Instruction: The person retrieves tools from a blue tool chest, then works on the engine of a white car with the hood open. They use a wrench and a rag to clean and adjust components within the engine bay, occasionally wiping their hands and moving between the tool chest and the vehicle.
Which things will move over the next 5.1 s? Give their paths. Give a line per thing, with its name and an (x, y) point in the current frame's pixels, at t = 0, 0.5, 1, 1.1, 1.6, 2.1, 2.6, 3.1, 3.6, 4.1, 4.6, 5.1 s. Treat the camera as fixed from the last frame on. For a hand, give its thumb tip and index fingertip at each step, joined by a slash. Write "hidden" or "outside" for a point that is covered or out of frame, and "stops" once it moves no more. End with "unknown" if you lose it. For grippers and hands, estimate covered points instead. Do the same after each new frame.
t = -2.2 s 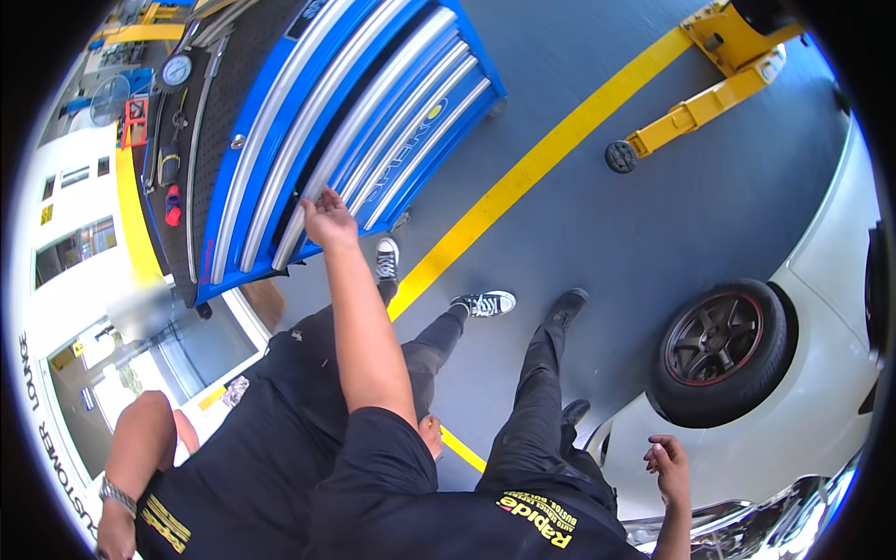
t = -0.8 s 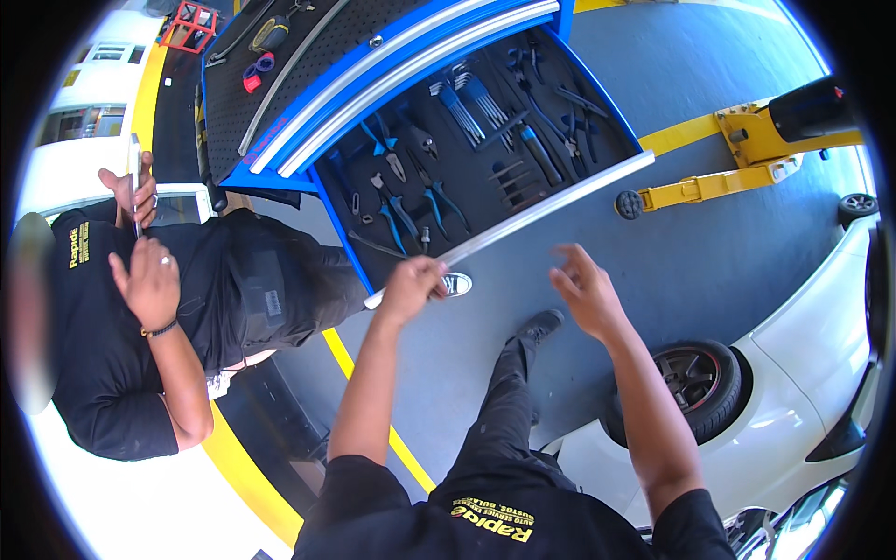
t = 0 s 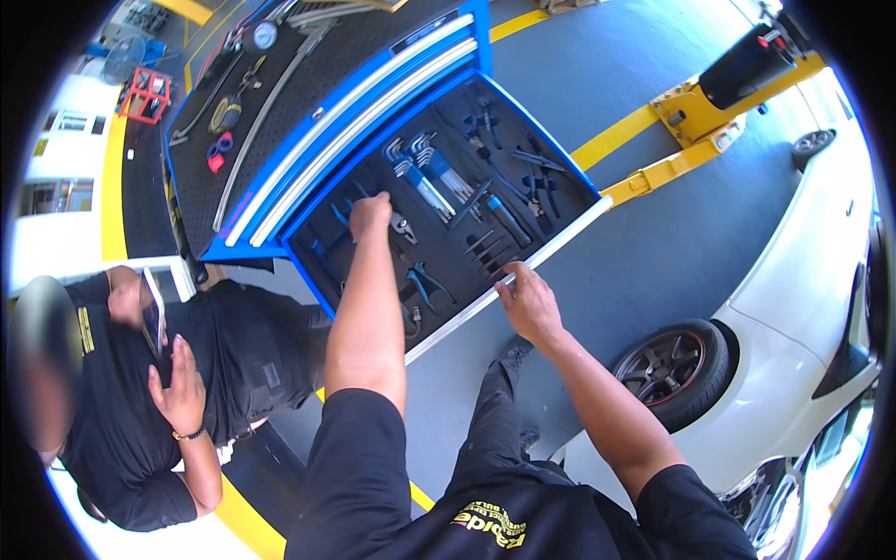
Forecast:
blue tool drawer with silver handle: (441, 210) (552, 230) (552, 230) (552, 230) (552, 230) (552, 230) (552, 230) (552, 230) (552, 230) (552, 230) hidden hidden
slip-joint pliers with dark blue handles: (396, 221) (396, 255) (649, 535) outside outside (678, 558) outside outside outside outside outside outside
left hand: (386, 190)/(373, 204) (353, 220)/(369, 227) (638, 520)/(654, 511) (639, 555)/(657, 546) outside outside outside outside/(703, 550) outside outside/(678, 559) outside outside
right hand: (499, 284)/(510, 272) (516, 293)/(519, 276) (635, 518)/(638, 509) (633, 548)/(637, 540) outside/(692, 555) (681, 543)/(692, 537) (677, 545)/(687, 534) (656, 554)/(680, 547) (670, 555)/(678, 547) (655, 548)/(678, 544) (666, 547)/(669, 544) (667, 537)/(672, 534)

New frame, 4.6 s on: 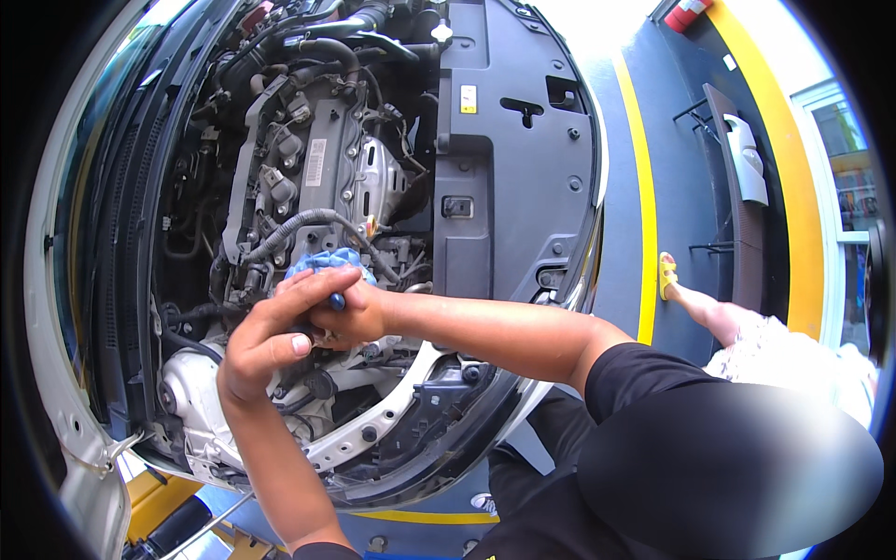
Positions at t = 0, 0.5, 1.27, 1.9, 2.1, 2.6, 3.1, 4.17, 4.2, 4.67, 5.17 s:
slip-joint pliers with dark blue handles: (330, 305) (315, 312) (304, 327) (326, 272) (392, 240) (553, 307) (522, 409) (528, 551) (527, 554) (524, 551) (545, 437)
crumpled tan and blue rag: (333, 280) (333, 280) (333, 280) (333, 280) (338, 304) (341, 303) (335, 302) outside outside outside outside
left hand: (308, 355)/(350, 274) (287, 345)/(325, 290) (272, 348)/(251, 289) (331, 320)/(321, 302) (326, 314)/(314, 301) (336, 305)/(317, 303) (306, 282)/(320, 313) (337, 540)/(351, 493) (334, 535)/(360, 490) outside (418, 501)/(417, 479)
right hand: (306, 332)/(299, 324) (307, 345)/(297, 337) (300, 345)/(304, 350) (289, 205)/(293, 250) (391, 120)/(362, 193) (624, 214)/(598, 243) (581, 302)/(524, 337) (563, 493)/(523, 544) (563, 493)/(527, 546) outside/(449, 555) (541, 469)/(525, 442)

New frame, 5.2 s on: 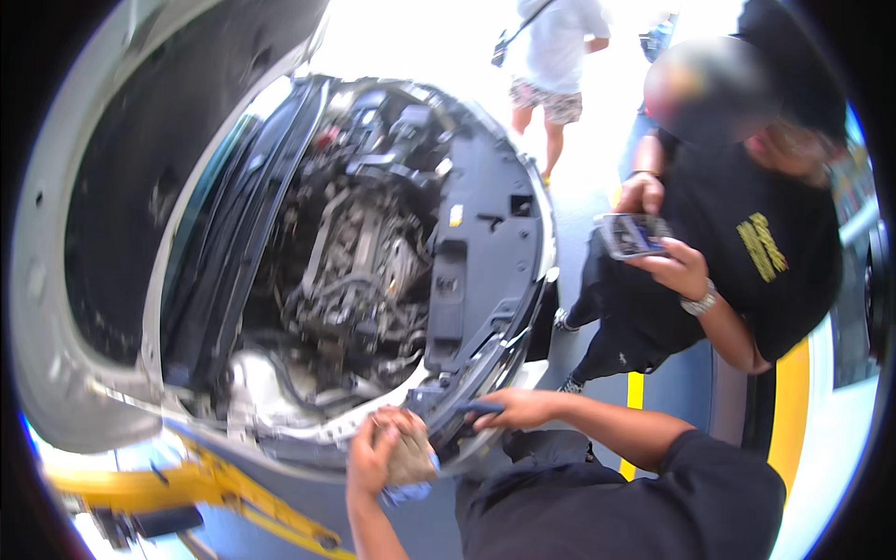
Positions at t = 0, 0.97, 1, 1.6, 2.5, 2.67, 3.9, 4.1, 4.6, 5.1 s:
slip-joint pliers with dark blue handles: (483, 410) (546, 477) (549, 475) (561, 458) (546, 534) (525, 532) outside stops
crumpled tan and blue rag: (405, 455) (360, 358) (358, 357) (410, 384) (541, 506) (492, 481) (367, 332) (361, 328) (362, 347) (368, 331)
left hand: (392, 425)/(396, 418) (375, 328)/(362, 330) (374, 328)/(360, 330) (389, 346)/(424, 351) (542, 510)/(556, 500) (490, 482)/(504, 470) (378, 315)/(365, 307) (373, 314)/(363, 301) (374, 332)/(364, 319) (368, 329)/(370, 317)
right hand: (477, 426)/(473, 420) (526, 476)/(526, 475) (529, 475)/(528, 474) (543, 461)/(542, 458) (546, 507)/(545, 503) (519, 519)/(516, 519) (518, 549)/(516, 548) (518, 543)/(516, 541) stops

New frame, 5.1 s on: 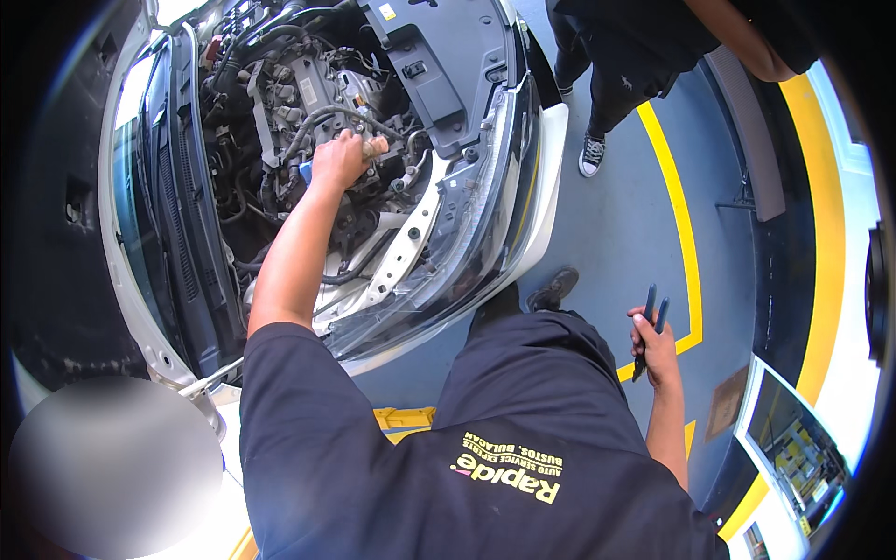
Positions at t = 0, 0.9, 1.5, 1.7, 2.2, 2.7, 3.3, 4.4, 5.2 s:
slip-joint pliers with dark blue handles: (647, 336) (642, 336) (629, 335) (624, 343) (621, 443) (609, 511) (603, 556) hidden hidden
crumpled tan and blue rag: (357, 154) (330, 165) (350, 152) (371, 143) (526, 295) (652, 447) (566, 447) (481, 377) (475, 302)
left hand: (359, 163)/(353, 151) (340, 153)/(335, 147) (363, 146)/(358, 147) (405, 139)/(417, 137) (666, 494)/(679, 502) (673, 457)/(659, 442) (602, 441)/(584, 444) (469, 365)/(493, 348) (446, 327)/(456, 297)
right hand: (636, 315)/(631, 316) (630, 316)/(625, 318) (619, 316)/(614, 317) (617, 321)/(612, 321) (655, 382)/(655, 372) (625, 510)/(619, 501) (609, 556)/(607, 559) (598, 310)/(605, 289) (374, 110)/(367, 113)

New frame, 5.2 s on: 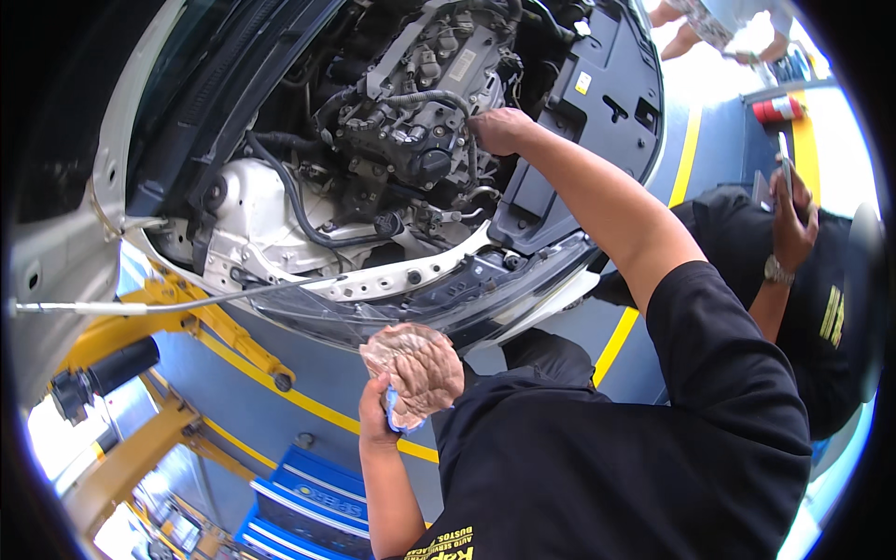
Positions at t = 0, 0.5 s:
crumpled tan and blue rag: (413, 371) (424, 274)
oil dipstick with yellow handle: (473, 126) (526, 10)
left hand: (378, 374)/(400, 351) (398, 274)/(412, 250)
right hand: (485, 137)/(476, 130) outside

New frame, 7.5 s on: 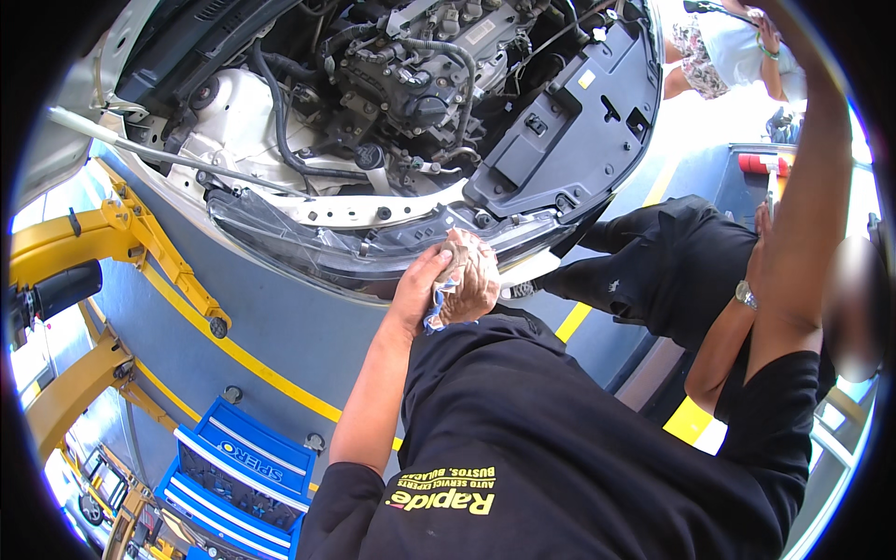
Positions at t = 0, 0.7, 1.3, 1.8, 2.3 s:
crumpled tan and blue rag: (462, 280) (443, 312) (386, 370) (319, 394) (284, 439)
left hand: (446, 252)/(463, 241) (422, 295)/(441, 284) (337, 374)/(373, 334) (312, 488)/(309, 475) (297, 533)/(292, 526)
right hand: outside (494, 99)/(487, 88) (421, 195)/(410, 166) (303, 399)/(309, 396) (269, 448)/(268, 427)

